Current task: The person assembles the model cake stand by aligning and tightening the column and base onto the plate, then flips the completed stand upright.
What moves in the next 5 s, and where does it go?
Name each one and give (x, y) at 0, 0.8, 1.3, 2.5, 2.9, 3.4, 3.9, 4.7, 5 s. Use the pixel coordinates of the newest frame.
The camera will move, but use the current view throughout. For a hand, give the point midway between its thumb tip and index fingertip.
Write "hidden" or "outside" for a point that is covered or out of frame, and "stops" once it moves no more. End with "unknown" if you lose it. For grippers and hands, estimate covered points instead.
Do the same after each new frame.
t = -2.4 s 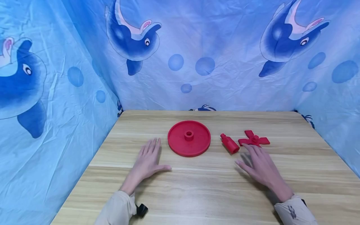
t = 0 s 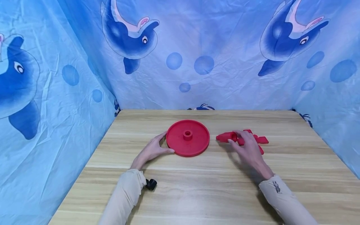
red cylindrical column: (226, 137) (206, 130) (194, 130) (188, 130) stops
right hand: (230, 138) (206, 129) (194, 126) (185, 124) stops

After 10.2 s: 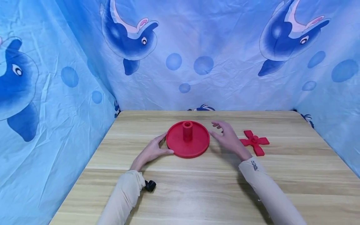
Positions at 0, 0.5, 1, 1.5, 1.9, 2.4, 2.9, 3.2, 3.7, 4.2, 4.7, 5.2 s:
red cross-shaped base: (254, 141) (254, 141) (254, 141) (254, 141) (254, 141) (254, 141) (254, 141) (254, 141) (253, 142) (252, 142) (249, 140) (245, 135)
right hand: (208, 128) (224, 129) (236, 133) (248, 135) (258, 135) (262, 139) (264, 142) (262, 142) (261, 144) (261, 144) (259, 143) (257, 138)

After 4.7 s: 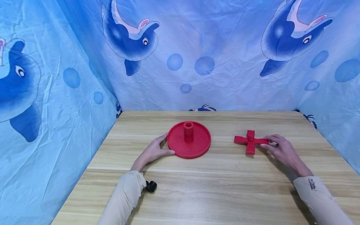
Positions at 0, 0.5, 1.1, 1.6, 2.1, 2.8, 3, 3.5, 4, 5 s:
red cross-shaped base: (251, 141) (247, 136) (239, 131) (228, 128) (220, 128) (212, 128) (209, 128) (204, 129) (198, 129) (190, 125)
right hand: (261, 144) (258, 139) (249, 135) (238, 132) (230, 131) (221, 130) (219, 130) (215, 129) (209, 128) (200, 125)

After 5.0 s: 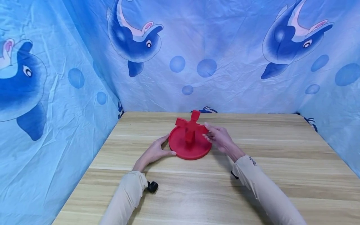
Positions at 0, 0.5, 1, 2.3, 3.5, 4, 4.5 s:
right hand: (202, 126) (199, 125) (197, 128) (195, 134) (201, 130) (199, 133) (204, 126)

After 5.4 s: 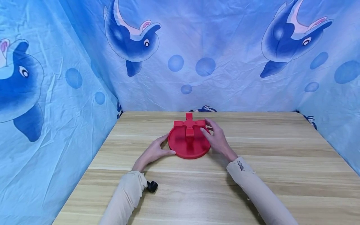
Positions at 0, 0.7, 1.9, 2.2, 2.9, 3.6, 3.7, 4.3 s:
right hand: (200, 124) (200, 126) (197, 134) (202, 130) (201, 126) (199, 129) stops

